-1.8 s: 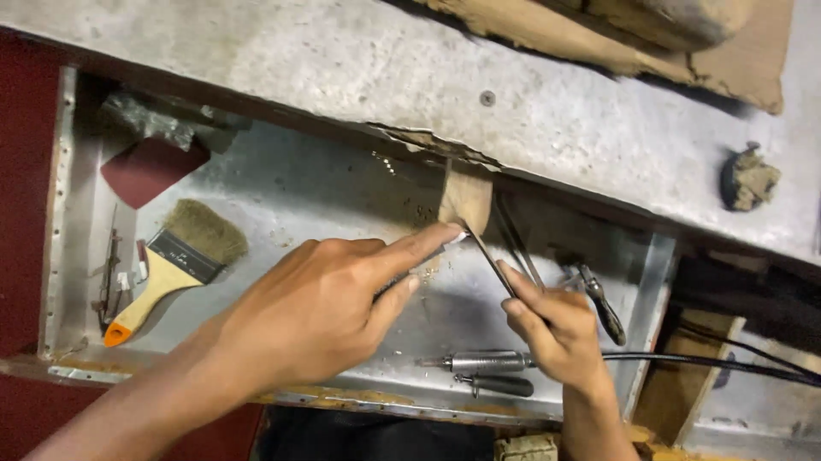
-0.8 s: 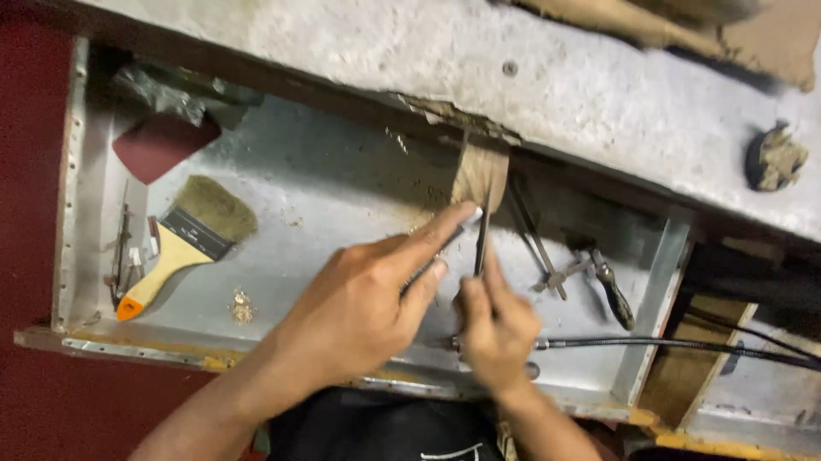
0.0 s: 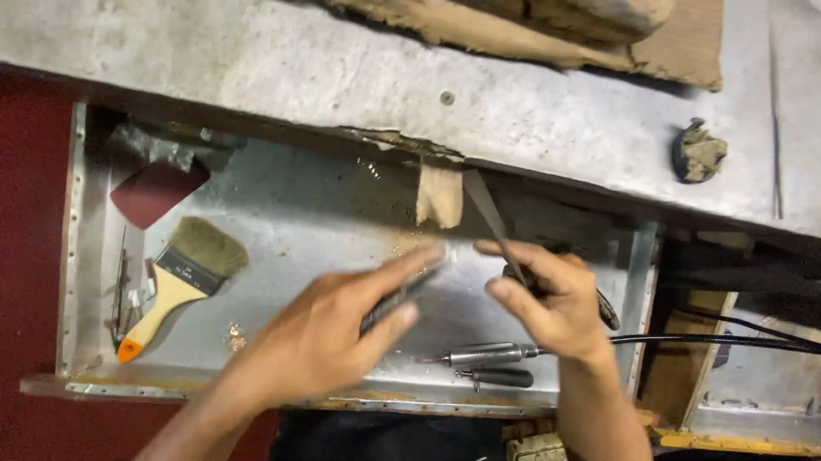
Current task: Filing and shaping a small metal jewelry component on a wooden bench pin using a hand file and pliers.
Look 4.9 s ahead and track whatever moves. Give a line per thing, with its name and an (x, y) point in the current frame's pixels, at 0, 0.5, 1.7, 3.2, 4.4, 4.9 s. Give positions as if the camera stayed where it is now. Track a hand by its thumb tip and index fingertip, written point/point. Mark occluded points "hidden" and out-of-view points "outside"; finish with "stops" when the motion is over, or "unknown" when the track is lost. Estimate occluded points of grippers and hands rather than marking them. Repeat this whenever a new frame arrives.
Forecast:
flat steel hand file: (496, 230) (510, 270) (471, 265) (467, 257) (479, 261) (490, 243)
small dark-handled pliers: (398, 300) (422, 346) (387, 268) (387, 267) (399, 248) (428, 306)
tiny metal jewelry piece: (463, 270) (486, 314) (437, 225) (439, 222) (455, 228) (473, 289)
left hand: (410, 314)/(442, 245) (416, 365)/(470, 305) (400, 277)/(433, 213) (400, 278)/(437, 214) (364, 251)/(450, 228) (389, 330)/(452, 279)
right hand: (485, 287)/(479, 252) (487, 313)/(474, 306) (479, 300)/(483, 263) (472, 295)/(477, 254) (503, 300)/(492, 256) (477, 294)/(473, 275)

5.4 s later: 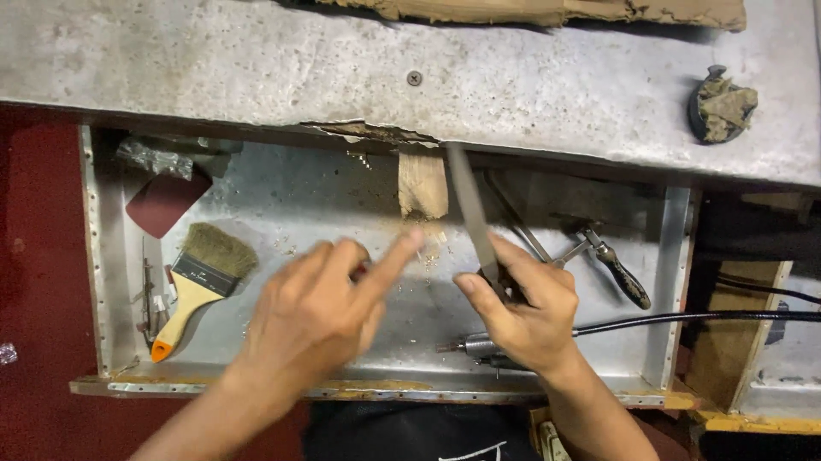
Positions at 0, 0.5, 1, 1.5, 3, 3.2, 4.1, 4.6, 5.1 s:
flat steel hand file: (475, 224) (455, 244) (463, 250) (451, 234) (461, 247) (455, 241) (501, 254) (548, 283) (602, 317)
small dark-handled pliers: (363, 270) (368, 245) (368, 244) (369, 244) (370, 245) (366, 243) (324, 324) (375, 301) (373, 294)
tiny metal jewelry piece: (446, 250) (430, 219) hidden hidden (429, 221) (428, 218) hidden hidden hidden
left hand: (366, 276)/(419, 235) (349, 244)/(424, 208) (343, 242)/(425, 207) (345, 242)/(425, 210) (340, 241)/(419, 210) (339, 240)/(421, 211) (324, 354)/(353, 299) (378, 313)/(369, 302) (370, 317)/(363, 298)
right hand: (468, 277)/(479, 237) (472, 286)/(472, 246) (476, 298)/(479, 259) (466, 287)/(466, 249) (481, 295)/(483, 257) (470, 287)/(470, 251) (507, 299)/(507, 273) unknown

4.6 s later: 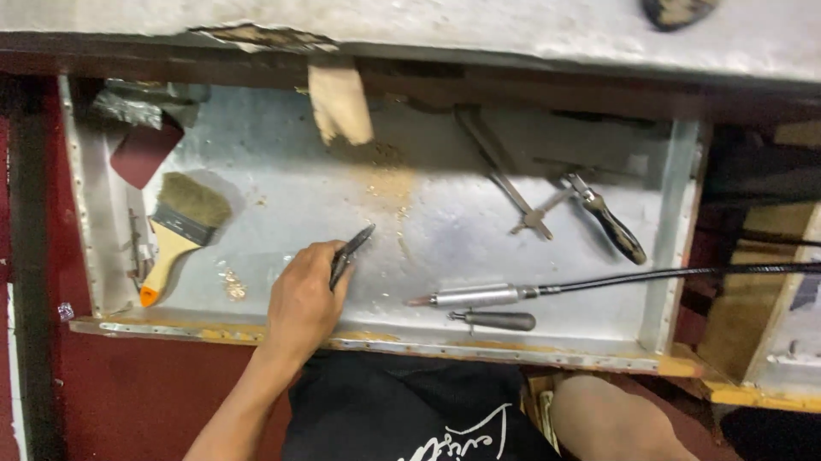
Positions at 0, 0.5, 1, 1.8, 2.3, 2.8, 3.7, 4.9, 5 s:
flat steel hand file: (508, 223) (564, 257) (630, 299) (555, 239) (506, 259) (381, 290) (432, 257) (499, 209) (495, 209)
small dark-handled pliers: (348, 252) (346, 245) (226, 235) (238, 245) (260, 172) (347, 242) (324, 247) (385, 273) (389, 276)
left hand: (351, 265)/(340, 253) (342, 268)/(336, 248) (239, 248)/(229, 233) (246, 259)/(239, 244) (253, 201)/(244, 174) (364, 263)/(365, 253) (360, 265)/(354, 240) (369, 280)/(374, 272) (371, 281)/(376, 275)

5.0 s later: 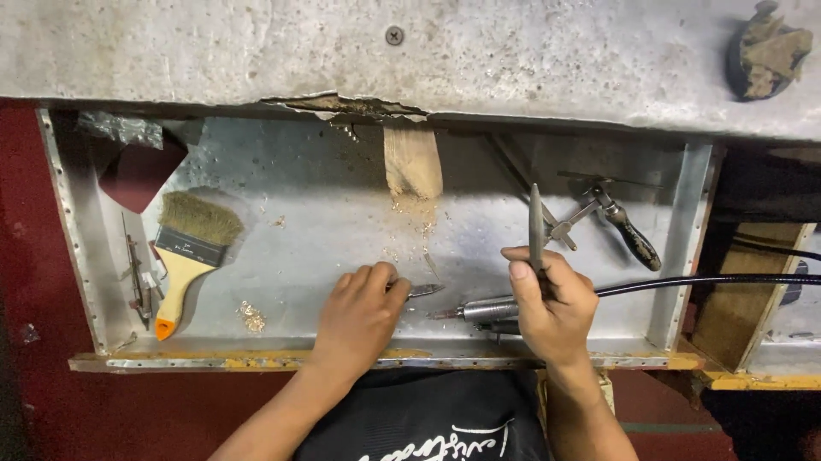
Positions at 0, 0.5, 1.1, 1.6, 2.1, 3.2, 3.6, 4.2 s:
flat steel hand file: (535, 237) (474, 309) (485, 328) (502, 320) (518, 341) (515, 318) (521, 312) (545, 306)
small dark-handled pliers: (413, 292) (393, 293) (412, 333) (401, 310) (404, 315) (414, 310) (420, 319) (413, 319)
tiny metal jewelry piece: hidden hidden hidden (447, 322) (454, 329) (454, 323) (460, 334) (470, 318)
left hand: (395, 298)/(400, 292) (430, 307)/(419, 294) (447, 338)/(428, 310) (436, 321)/(421, 303) (446, 333)/(428, 303) (446, 331)/(429, 291) (449, 336)/(431, 296) (426, 341)/(452, 284)
right hand: (520, 261)/(509, 255) (459, 316)/(464, 290) (456, 329)/(462, 317) (456, 327)/(458, 311) (462, 322)/(462, 321) (457, 332)/(461, 317) (467, 332)/(466, 316) (475, 323)/(475, 310)

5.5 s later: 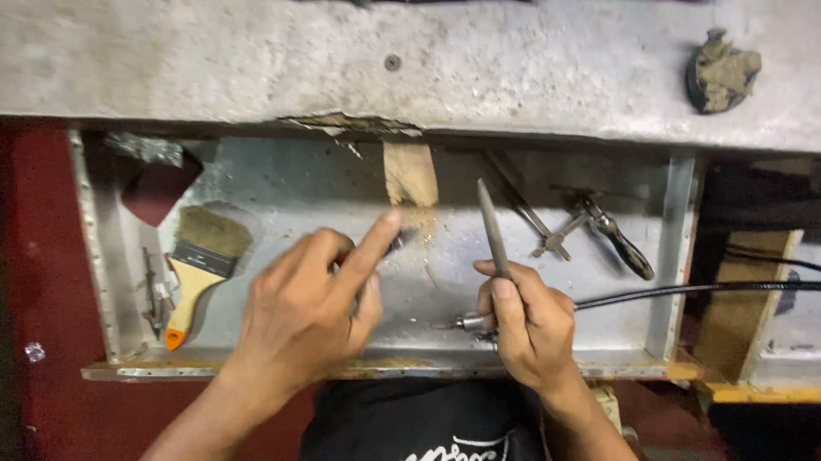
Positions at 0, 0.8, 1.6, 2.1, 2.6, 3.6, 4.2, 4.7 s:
flat steel hand file: (495, 241) (441, 212) (458, 245) (446, 217) (455, 218) (460, 236) (461, 234) (468, 239)
small dark-handled pliers: (385, 250) (359, 229) (362, 232) (367, 232) (366, 226) (368, 233) stops
left hand: (367, 276)/(394, 222) (340, 227)/(420, 188) (341, 224)/(420, 183) (342, 229)/(424, 187) (348, 226)/(425, 186) (344, 230)/(425, 188) stops
right hand: (499, 284)/(479, 263) (468, 273)/(468, 239) (478, 293)/(479, 258) (474, 272)/(474, 243) (478, 269)/(478, 243) (499, 282)/(481, 272) (509, 274)/(481, 264) (515, 284)/(497, 279)

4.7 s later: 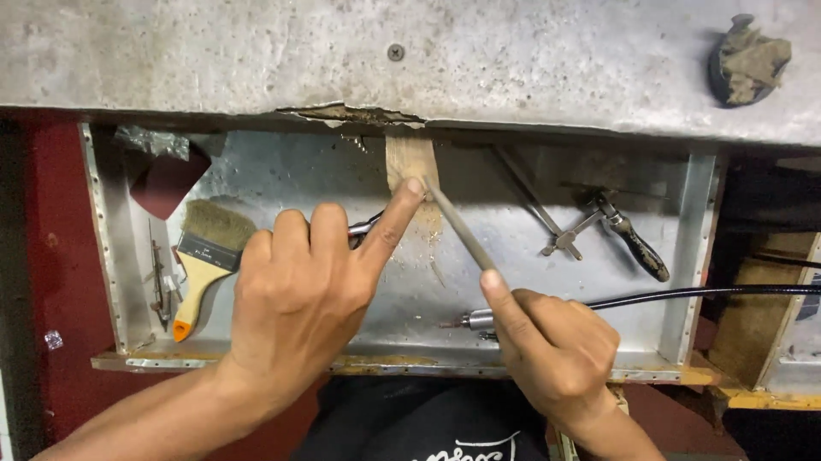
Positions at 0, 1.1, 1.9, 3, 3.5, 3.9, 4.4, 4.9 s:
flat steel hand file: (466, 236) (448, 224) (453, 235) (446, 241) (425, 203) (419, 195) (436, 217) (442, 230)
small dark-handled pliers: (362, 228) (350, 229) (349, 226) (329, 216) (335, 218) (329, 215) (332, 216) (349, 216)
tiny metal jewelry piece: hidden hidden (415, 194) (402, 184) (395, 183) (389, 183) stops
left hand: (340, 228)/(421, 182) (318, 231)/(409, 179) (316, 226)/(405, 176) (293, 214)/(391, 177) (302, 211)/(394, 180) (308, 216)/(387, 182) (331, 238)/(379, 174) (339, 242)/(381, 172)
right hand: (514, 282)/(495, 277) (468, 270)/(467, 240) (477, 275)/(476, 241) (463, 293)/(460, 237) (455, 266)/(451, 220) (456, 262)/(444, 210) (463, 271)/(455, 224) (455, 280)/(456, 234)

